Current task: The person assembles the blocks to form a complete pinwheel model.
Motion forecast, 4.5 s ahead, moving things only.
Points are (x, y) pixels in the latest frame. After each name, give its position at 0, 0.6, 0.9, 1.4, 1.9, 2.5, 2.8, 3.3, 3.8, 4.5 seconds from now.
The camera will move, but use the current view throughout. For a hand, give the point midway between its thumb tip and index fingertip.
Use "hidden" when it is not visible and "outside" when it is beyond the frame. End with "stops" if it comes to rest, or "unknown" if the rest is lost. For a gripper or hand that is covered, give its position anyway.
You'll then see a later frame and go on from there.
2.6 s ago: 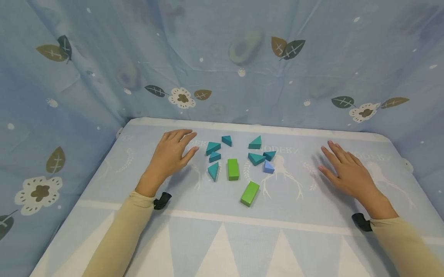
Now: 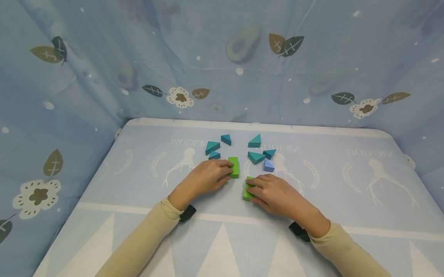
green rectangular block: (248, 189) (244, 189) (243, 189) (240, 188) (237, 189) stops
light blue triangular block: (268, 165) (268, 165) (268, 165) (268, 165) (268, 165) (268, 165) (268, 165) (268, 165) (267, 165) (259, 168)
left hand: (230, 176) (230, 174) (228, 174) (229, 173) (229, 174) (229, 176) (229, 176) (229, 176) (236, 184) (237, 191)
right hand: (247, 196) (243, 197) (243, 199) (240, 199) (240, 200) (240, 198) (240, 198) (241, 197) (268, 170) (263, 175)

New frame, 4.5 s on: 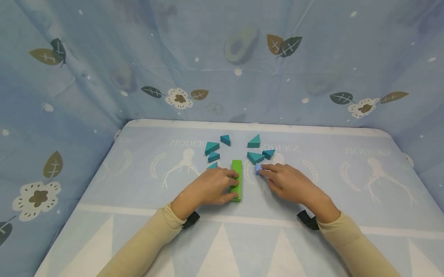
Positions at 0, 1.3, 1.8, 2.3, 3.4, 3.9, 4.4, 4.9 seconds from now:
light blue triangular block: (259, 168) (244, 158) (241, 156) (237, 155) stops
right hand: (262, 176) (246, 165) (244, 161) (242, 161) (240, 162) stops

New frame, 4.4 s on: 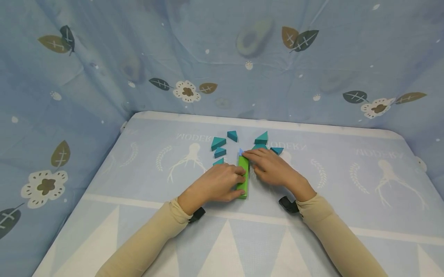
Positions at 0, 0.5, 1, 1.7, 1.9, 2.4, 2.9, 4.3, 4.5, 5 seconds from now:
large teal triangular block: (259, 147) (259, 147) (259, 151) (257, 149) (256, 151) (258, 151) (256, 149) (251, 149) stops
right hand: (245, 160) (245, 160) (259, 149) (259, 158) (258, 160) (261, 161) (261, 157) (255, 155) stops

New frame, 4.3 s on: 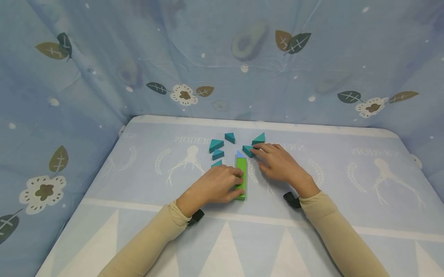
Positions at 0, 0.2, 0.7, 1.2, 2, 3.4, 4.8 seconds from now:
right hand: (252, 157) (252, 157) (251, 157) (249, 158) (248, 158) (245, 161) (273, 156)

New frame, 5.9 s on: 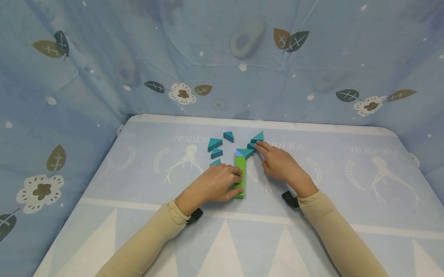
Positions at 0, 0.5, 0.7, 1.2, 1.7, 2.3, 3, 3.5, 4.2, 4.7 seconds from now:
small dark teal triangular block: (251, 146) (250, 146) (250, 146) (249, 147) (247, 147) (242, 146) stops
right hand: (258, 153) (258, 153) (258, 153) (257, 153) (254, 152) (248, 151) (245, 150) stops

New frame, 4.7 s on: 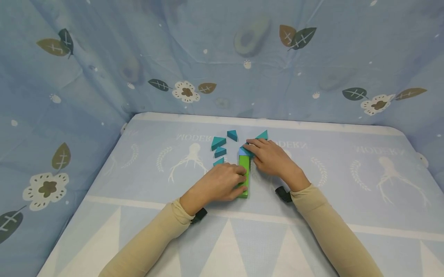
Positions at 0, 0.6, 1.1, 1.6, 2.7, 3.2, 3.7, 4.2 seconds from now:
right hand: (247, 151) (244, 154) (244, 154) (250, 148) (263, 143) (264, 142) stops

